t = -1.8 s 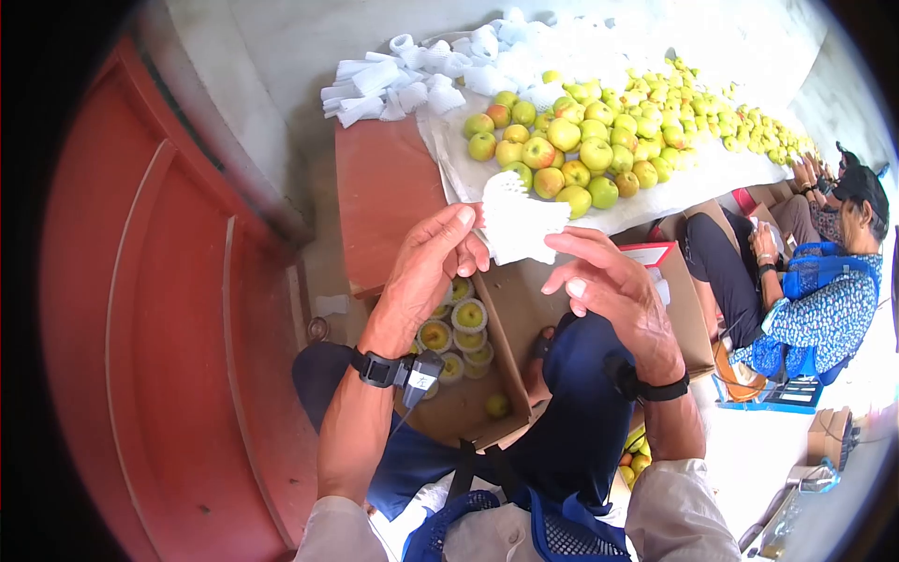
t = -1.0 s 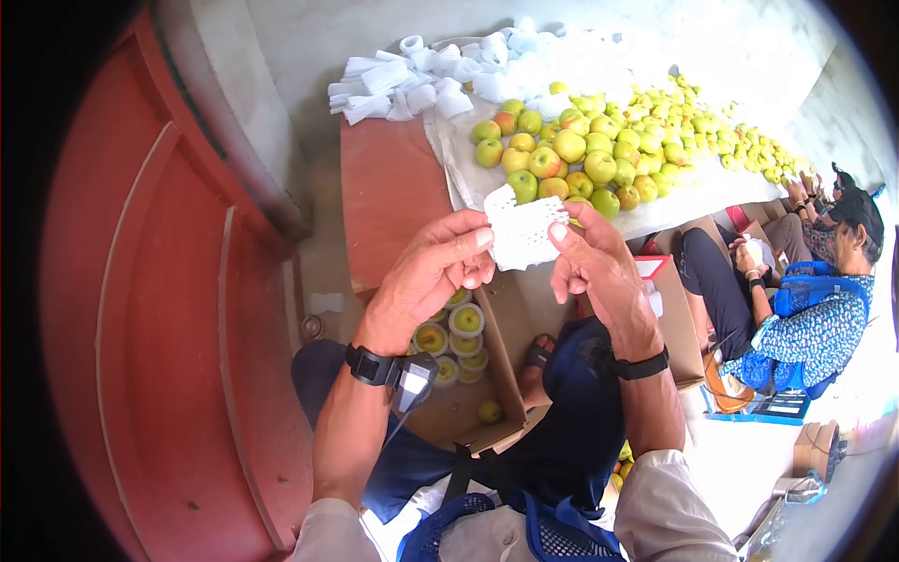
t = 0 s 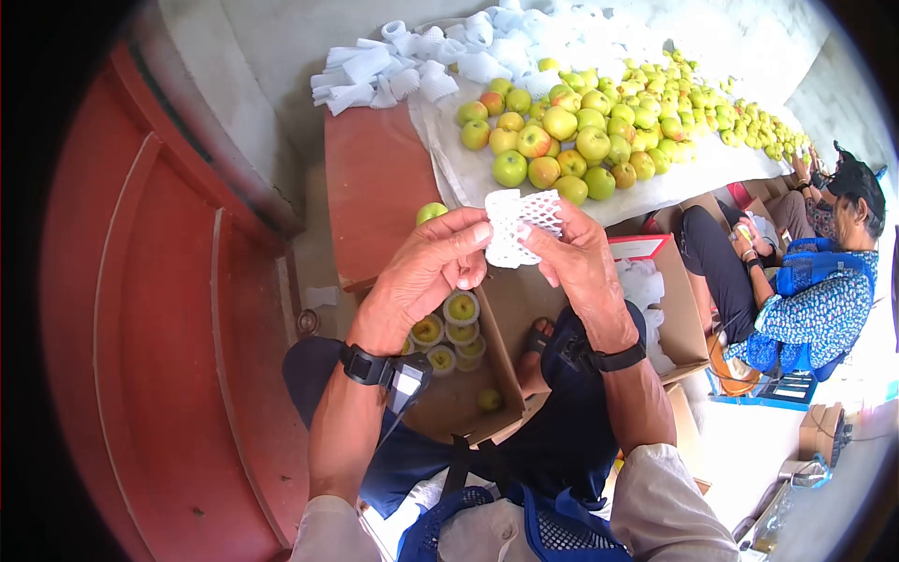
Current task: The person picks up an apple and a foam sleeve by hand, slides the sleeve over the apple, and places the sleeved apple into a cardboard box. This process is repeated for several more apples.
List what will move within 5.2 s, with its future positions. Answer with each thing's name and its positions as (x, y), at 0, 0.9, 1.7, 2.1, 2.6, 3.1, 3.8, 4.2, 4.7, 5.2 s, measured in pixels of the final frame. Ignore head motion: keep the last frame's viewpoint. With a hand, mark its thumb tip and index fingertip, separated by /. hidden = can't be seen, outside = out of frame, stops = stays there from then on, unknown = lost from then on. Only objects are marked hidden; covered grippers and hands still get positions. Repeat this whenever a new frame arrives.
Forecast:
white foam net sleeve: (520, 226) (519, 231) (498, 217) (504, 216) (514, 218) (518, 223) (495, 222) (499, 224) (507, 220) (513, 222)
left hand: (479, 226)/(496, 224) (486, 231)/(495, 224) (498, 256)/(482, 246) (502, 257)/(486, 244) (507, 257)/(490, 249) (514, 257)/(501, 224) (469, 215)/(474, 217) (481, 226)/(475, 224) (510, 256)/(492, 247) (512, 262)/(498, 246)
right hand: (520, 230)/(516, 213) (514, 243)/(515, 209) (522, 234)/(520, 222) (529, 232)/(537, 229) (543, 229)/(554, 229) (539, 232)/(553, 230) (511, 252)/(528, 239) (512, 250)/(513, 224) (534, 229)/(517, 234) (519, 244)/(510, 231)

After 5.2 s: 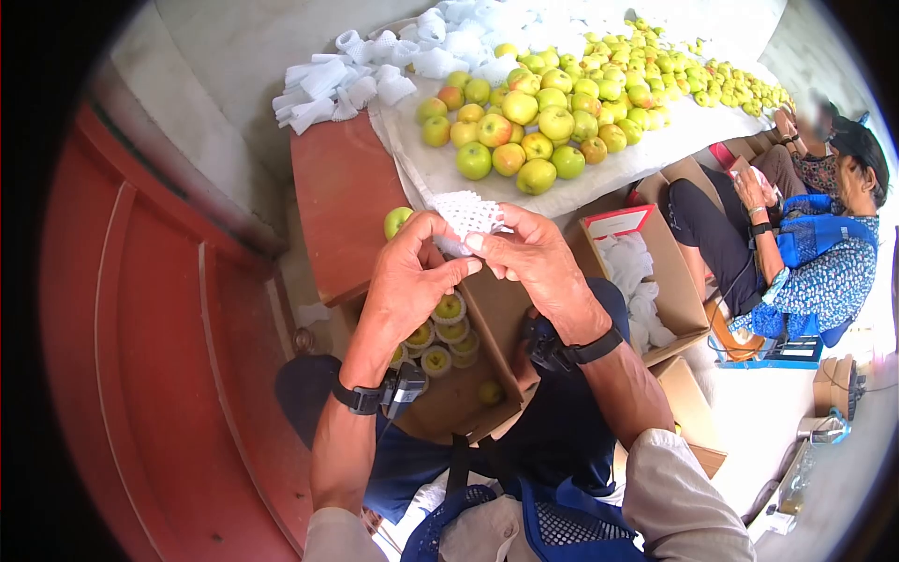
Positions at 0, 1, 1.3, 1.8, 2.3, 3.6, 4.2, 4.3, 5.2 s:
left hand: (473, 259)/(456, 245) (446, 246)/(437, 234) (470, 263)/(456, 242) (446, 235)/(441, 236) (444, 236)/(442, 230) (438, 233)/(444, 239) (461, 262)/(455, 233) (462, 262)/(455, 229) (442, 255)/(454, 241)
right hand: (473, 241)/(464, 228) (477, 252)/(467, 241) (484, 237)/(475, 232) (472, 249)/(464, 236) (471, 249)/(468, 236) (472, 259)/(465, 243) (486, 239)/(474, 230) (486, 243)/(470, 232) (497, 231)/(489, 224)

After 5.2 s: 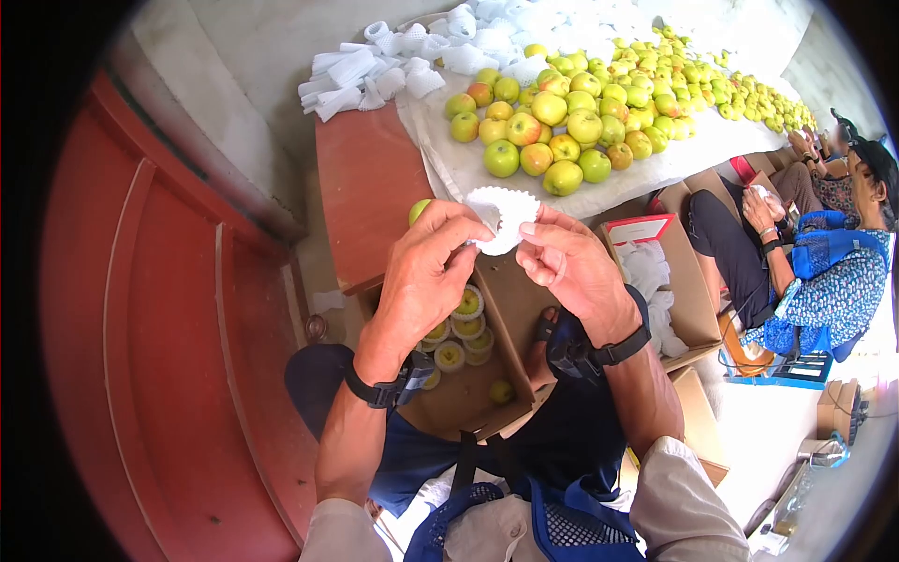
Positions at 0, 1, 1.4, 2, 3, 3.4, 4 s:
white foam net sleeve: (501, 219) (402, 213) (363, 197) (422, 210) (424, 210) (422, 212) (413, 202)
left hand: (471, 249)/(486, 235) (369, 207)/(408, 168) (309, 179)/(358, 160) (372, 197)/(421, 179) (383, 187)/(418, 187) (380, 186)/(420, 186) (380, 190)/(415, 178)
right hand: (528, 228)/(519, 221) (430, 197)/(409, 196) (390, 172)/(372, 180) (448, 188)/(418, 185) (443, 192)/(429, 187) (437, 188)/(428, 185) (435, 177)/(425, 179)

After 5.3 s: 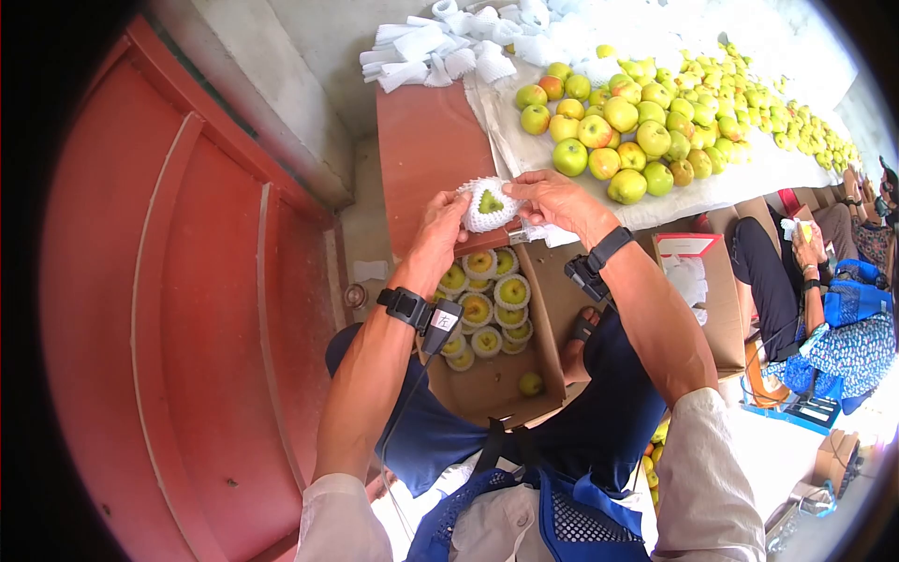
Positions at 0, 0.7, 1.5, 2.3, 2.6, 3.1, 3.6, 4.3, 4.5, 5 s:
white foam net sleeve: (487, 205) (488, 207) (489, 196) (486, 187) (484, 184) (492, 185) (493, 189) (502, 198) (508, 203) (503, 197)
green apple: (489, 204) (489, 206) (489, 193) (484, 182) (481, 178) (489, 178) (488, 183) (500, 191) (507, 197) (501, 193)
left hand: (469, 190)/(469, 199) (468, 192)/(470, 202) (460, 181)/(470, 188) (451, 172)/(467, 184) (444, 173)/(453, 179) (454, 170)/(473, 175) (483, 179)/(474, 174) (496, 192)/(486, 161) (512, 211)/(496, 169) (504, 199)/(494, 168)
right hand: (506, 189)/(510, 190) (500, 188)/(509, 199) (503, 172)/(508, 186) (514, 154)/(501, 175) (514, 154)/(499, 171) (522, 152)/(507, 169) (514, 157)/(510, 178) (518, 151)/(509, 163) (520, 149)/(509, 157) (521, 144)/(516, 153)

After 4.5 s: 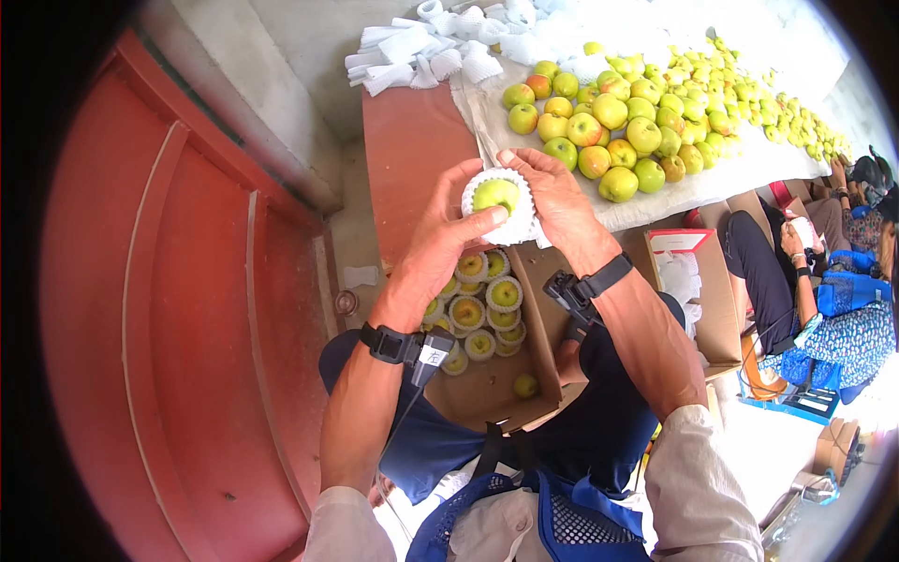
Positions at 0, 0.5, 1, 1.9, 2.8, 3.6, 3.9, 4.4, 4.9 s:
white foam net sleeve: (497, 205) (492, 200) (494, 200) (499, 202) (461, 266) (441, 333) (459, 386) stops
green apple: (496, 200) (490, 196) (491, 197) (497, 200) (464, 264) (448, 328) (459, 382) stops
left hand: (501, 214)/(483, 171) (493, 202)/(482, 170) (478, 193)/(482, 168) (490, 201)/(496, 182) (477, 241)/(473, 224) (432, 263)/(405, 225) (406, 255)/(396, 218) (380, 248)/(374, 232) (408, 252)/(388, 232)
right hand: (508, 149)/(497, 159) (509, 145)/(504, 154) (517, 136)/(514, 143) (540, 138)/(517, 148) (464, 279)/(465, 209) (465, 331)/(453, 285) (467, 398)/(467, 367) (456, 390)/(474, 369) (468, 387)/(476, 377)

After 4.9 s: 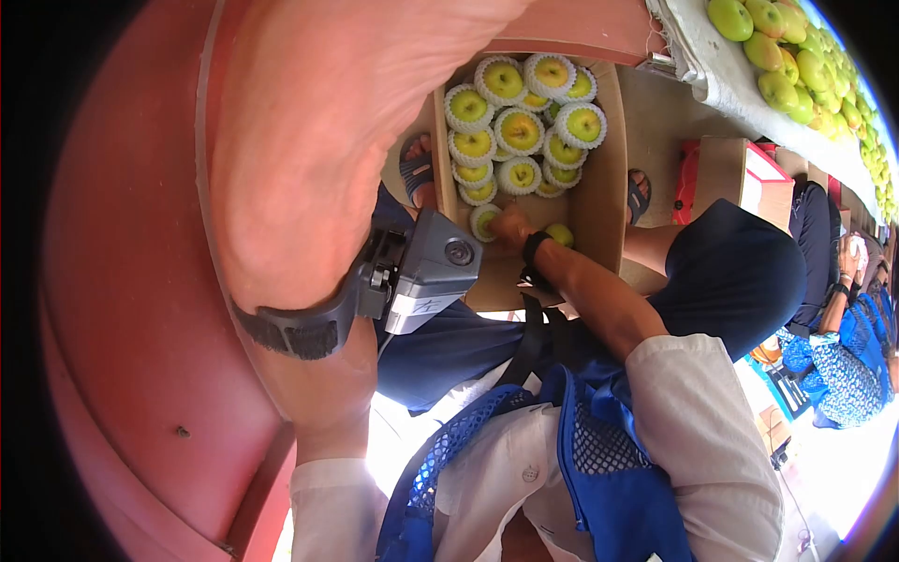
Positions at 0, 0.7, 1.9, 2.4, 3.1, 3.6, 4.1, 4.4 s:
yellow-green apple: (558, 237) (548, 242) (580, 230) (791, 52) (782, 49) (762, 67) (771, 62) (774, 51)
white foam net sleeve: hidden hidden hidden hidden hidden (726, 280) (727, 273) (766, 280)
left hand: outside (753, 18)/outside unknown
right hand: (484, 228)/(494, 215) (516, 227)/(519, 219) (569, 238)/(556, 198) (812, 38)/(765, 29) (867, 208)/(848, 191) (735, 286)/(732, 280) (731, 269)/(732, 265) (777, 282)/(774, 279)

